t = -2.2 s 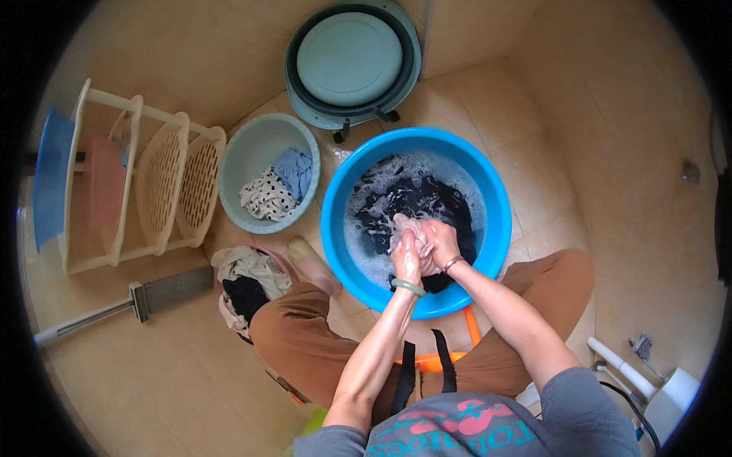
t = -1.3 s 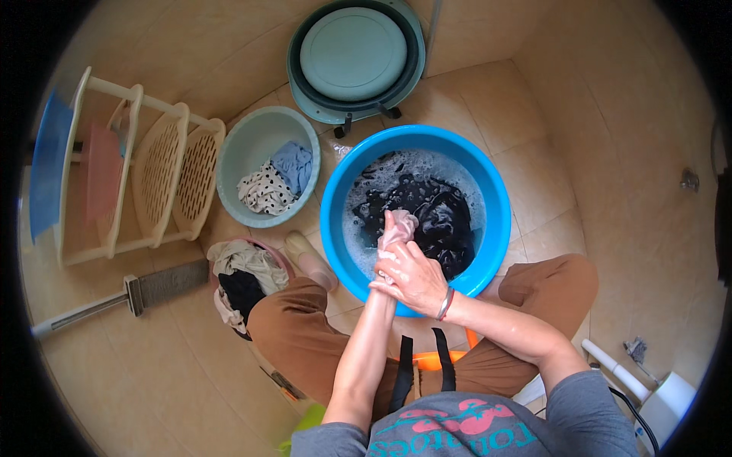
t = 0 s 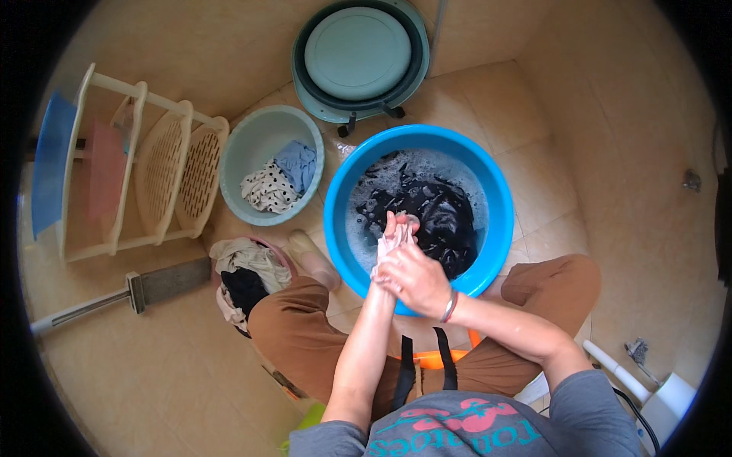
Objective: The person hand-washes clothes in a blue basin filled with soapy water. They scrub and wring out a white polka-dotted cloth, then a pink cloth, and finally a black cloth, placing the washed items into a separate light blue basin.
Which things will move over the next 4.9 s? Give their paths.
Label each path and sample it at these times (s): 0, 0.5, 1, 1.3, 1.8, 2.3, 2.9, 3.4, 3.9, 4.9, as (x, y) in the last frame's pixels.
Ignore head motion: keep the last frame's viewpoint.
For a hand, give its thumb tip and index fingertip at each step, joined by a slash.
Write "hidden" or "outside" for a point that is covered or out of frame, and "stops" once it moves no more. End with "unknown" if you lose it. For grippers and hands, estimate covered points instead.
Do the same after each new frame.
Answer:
pink cloth: (398, 238) (416, 229) (415, 232) (441, 232) (413, 215) (405, 223) (416, 236) (394, 232) (412, 231) (404, 229)
left hand: (384, 213)/(402, 220) (395, 233)/(410, 227) (438, 238)/(442, 246) (451, 277)/(468, 264) (396, 216)/(401, 217) (398, 229)/(411, 224) (402, 222)/(414, 219) (375, 215)/(390, 213) (405, 233)/(413, 243) (388, 223)/(404, 230)
right hand: (384, 278)/(382, 272) (392, 265)/(392, 263) (432, 209)/(432, 200) (442, 189)/(411, 208) (425, 220)/(424, 195) (407, 230)/(408, 231) (421, 216)/(421, 227) (401, 249)/(395, 222) (419, 224)/(423, 229) (388, 274)/(394, 265)

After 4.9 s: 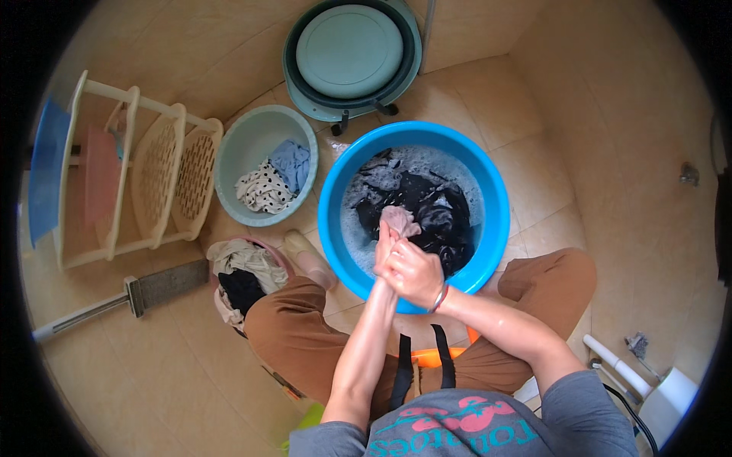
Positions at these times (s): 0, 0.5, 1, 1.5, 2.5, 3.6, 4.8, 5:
pink cloth: (399, 226) (398, 228) (419, 217) (414, 227) (415, 231) (402, 236) (420, 231) (417, 229)
left hand: (383, 221)/(399, 227) (393, 229)/(404, 233) (383, 223)/(388, 222) (436, 251)/(425, 231) (390, 204)/(413, 219) (389, 214)/(387, 202) (392, 206)/(400, 201) (389, 205)/(397, 198)
right hand: (383, 272)/(388, 263) (380, 259)/(384, 253) (434, 195)/(432, 196) (417, 224)/(420, 223) (386, 262)/(393, 255) (406, 250)/(399, 236) (440, 215)/(429, 207) (429, 222)/(422, 204)

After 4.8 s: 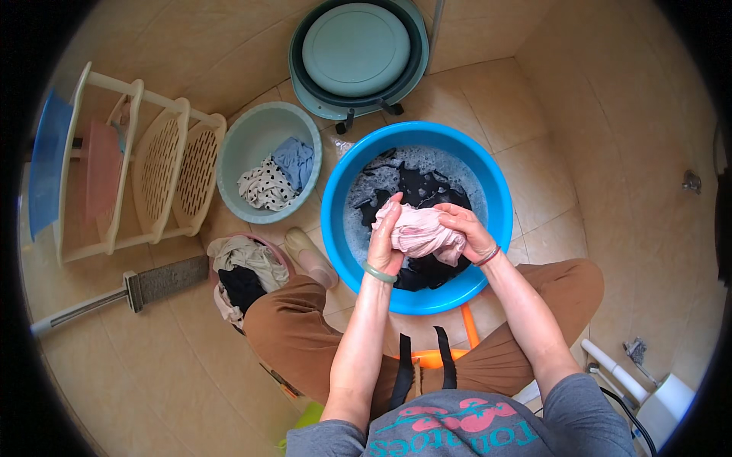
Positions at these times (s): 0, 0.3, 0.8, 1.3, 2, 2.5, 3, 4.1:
pink cloth: (422, 232) (419, 231) (417, 239) (414, 249) (396, 190) (403, 207) (396, 186) (402, 210)
left hand: (395, 206)/(403, 202) (392, 205)/(400, 199) (390, 214)/(402, 225) (396, 221)/(405, 228) (382, 193)/(365, 186) (404, 218)/(397, 198) (390, 192)/(380, 192) (375, 195)/(385, 194)
right hand: (443, 216)/(432, 208) (432, 223)/(426, 205) (394, 261)/(399, 256) (418, 222)/(422, 229) (412, 183)/(414, 164) (411, 196)/(417, 188) (402, 191)/(400, 185) (408, 183)/(413, 185)

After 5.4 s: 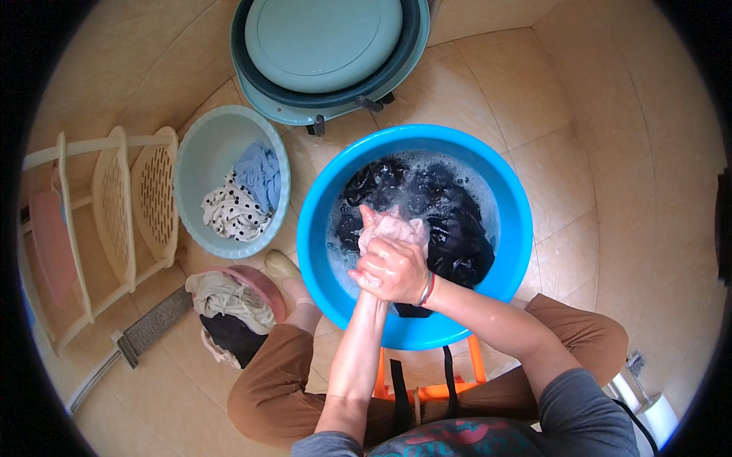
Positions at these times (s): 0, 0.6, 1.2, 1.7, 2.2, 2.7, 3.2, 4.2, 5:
pink cloth: (396, 232) (389, 202) (392, 207) (393, 205) (406, 266) (433, 296) (438, 289) (441, 319) (434, 291)
left hand: (385, 219)/(392, 206) (378, 217)/(362, 202) (396, 208)/(392, 200) (375, 227)/(393, 221) (399, 251)/(414, 240) (412, 281)/(443, 289) (433, 278)/(436, 275) (454, 314)/(463, 308) (459, 294)/(437, 279)
right hand: (357, 271)/(366, 266) (416, 196)/(419, 183) (417, 195)/(415, 191) (404, 233)/(407, 218) (426, 287)/(422, 274) (429, 250)/(420, 240) (429, 241)/(425, 232) (428, 284)/(406, 241) (411, 259)/(416, 260)

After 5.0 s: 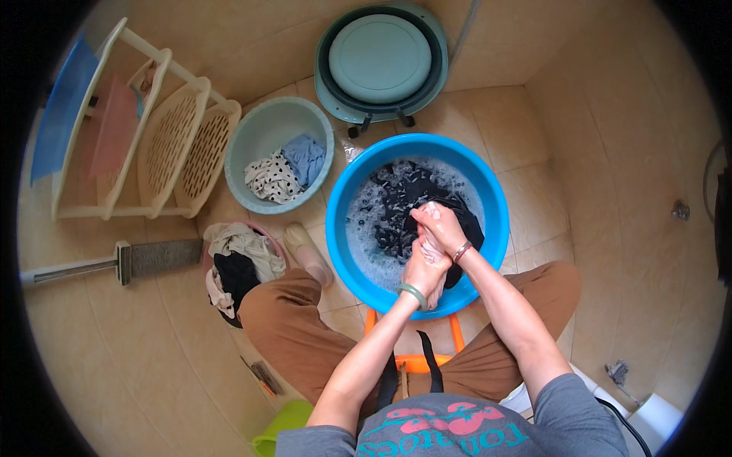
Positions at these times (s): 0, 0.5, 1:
pink cloth: (431, 248) (407, 232) (412, 212)
left hand: (450, 255)/(433, 247) (391, 209)/(425, 203) (433, 224)/(415, 207)
right hand: (419, 210)/(421, 216) (412, 270)/(411, 237) (443, 210)/(431, 205)

